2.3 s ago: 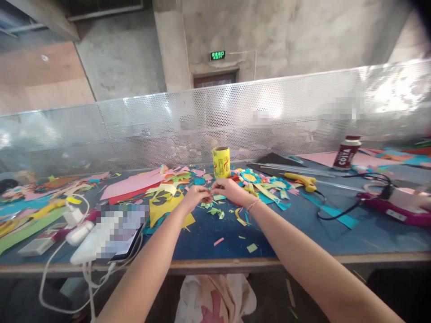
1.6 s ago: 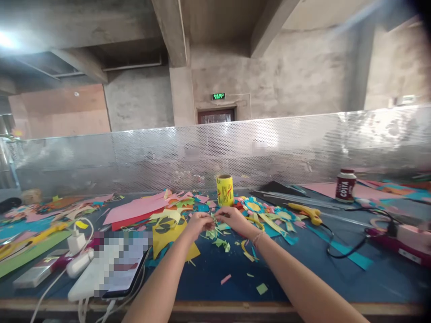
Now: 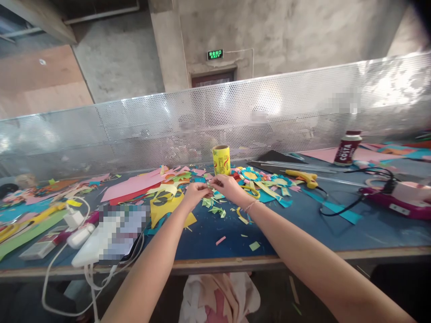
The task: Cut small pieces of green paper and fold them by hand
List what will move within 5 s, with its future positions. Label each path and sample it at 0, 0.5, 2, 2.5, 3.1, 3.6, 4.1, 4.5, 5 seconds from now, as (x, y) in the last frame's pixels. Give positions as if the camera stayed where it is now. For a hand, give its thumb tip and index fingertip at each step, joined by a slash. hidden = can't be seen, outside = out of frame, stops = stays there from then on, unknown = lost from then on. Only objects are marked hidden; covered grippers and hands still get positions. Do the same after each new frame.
left hand: (213, 190)/(213, 191) (212, 186)/(211, 189) (210, 184)/(209, 184) (208, 184)/(205, 183) (209, 184)/(206, 183) stops

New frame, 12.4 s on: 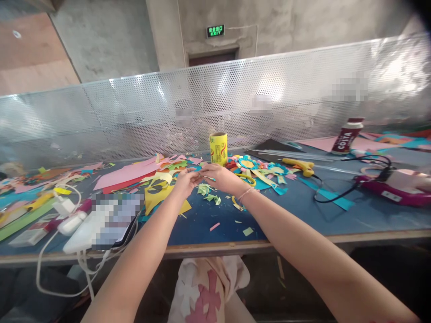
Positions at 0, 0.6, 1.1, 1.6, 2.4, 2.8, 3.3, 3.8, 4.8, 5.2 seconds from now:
small folded green paper strip: (200, 172) (199, 168) (202, 168) (203, 169) (206, 171) (205, 171) (205, 173) (207, 178) (213, 189) hidden
left hand: (199, 173)/(194, 169) (199, 166)/(193, 165) (204, 170)/(195, 165) (206, 172)/(199, 165) (208, 178)/(203, 168) (207, 173)/(203, 173) (207, 174)/(203, 174) (207, 180)/(207, 181) (207, 201)/(209, 201) (205, 200)/(205, 201)
right hand: (204, 177)/(197, 178) (204, 168)/(197, 171) (204, 170)/(200, 169) (204, 171)/(202, 173) (206, 171)/(207, 176) (207, 169)/(208, 176) (203, 173)/(206, 176) (209, 175)/(210, 176) (218, 194)/(220, 195) (221, 195)/(223, 195)

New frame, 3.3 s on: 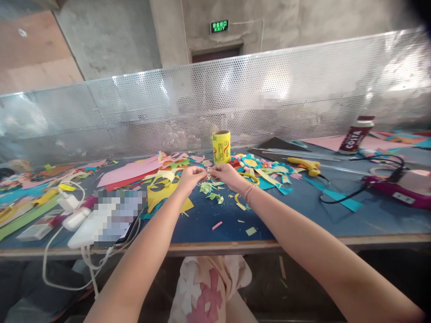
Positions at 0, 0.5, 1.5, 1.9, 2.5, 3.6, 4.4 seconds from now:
small folded green paper strip: (208, 171) (210, 177) (215, 188) hidden hidden hidden hidden
left hand: (209, 172)/(206, 173) (210, 179)/(209, 180) (210, 200)/(212, 200) (208, 198)/(208, 200) (212, 192)/(218, 193) (211, 200)/(216, 203) (206, 188)/(203, 183)
right hand: (206, 171)/(209, 175) (211, 173)/(213, 174) (221, 193)/(222, 194) (224, 194)/(226, 194) (225, 196)/(226, 195) (226, 198)/(227, 195) (224, 184)/(221, 180)

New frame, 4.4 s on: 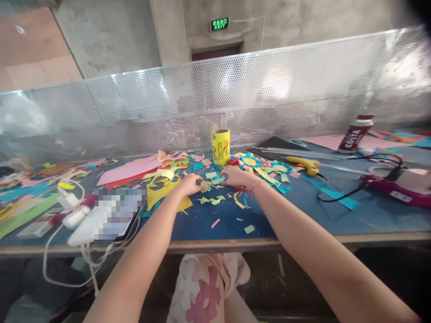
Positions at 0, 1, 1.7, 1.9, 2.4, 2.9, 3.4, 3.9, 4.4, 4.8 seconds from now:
light green paper piece: (211, 176) (211, 176) (210, 174) (210, 174) (200, 169) (195, 165) (189, 162) stops
red-handled scissors: hidden hidden hidden hidden (233, 182) (235, 180) (230, 168) (214, 175) stops
left hand: (205, 187)/(202, 182) (203, 185)/(208, 182) (207, 173)/(206, 176) (206, 173)/(204, 176) (199, 170)/(197, 169) (198, 165)/(197, 163) (193, 164)/(190, 160) (189, 161)/(183, 153) (192, 161)/(186, 153) (193, 161)/(186, 153)
right hand: (223, 183)/(221, 178) (219, 178)/(217, 181) (208, 171)/(210, 171) (212, 165)/(214, 168) (227, 171)/(224, 170) (234, 180)/(236, 174) (225, 168)/(233, 170) (206, 175)/(213, 180) (205, 175)/(206, 180) (205, 174)/(208, 181)

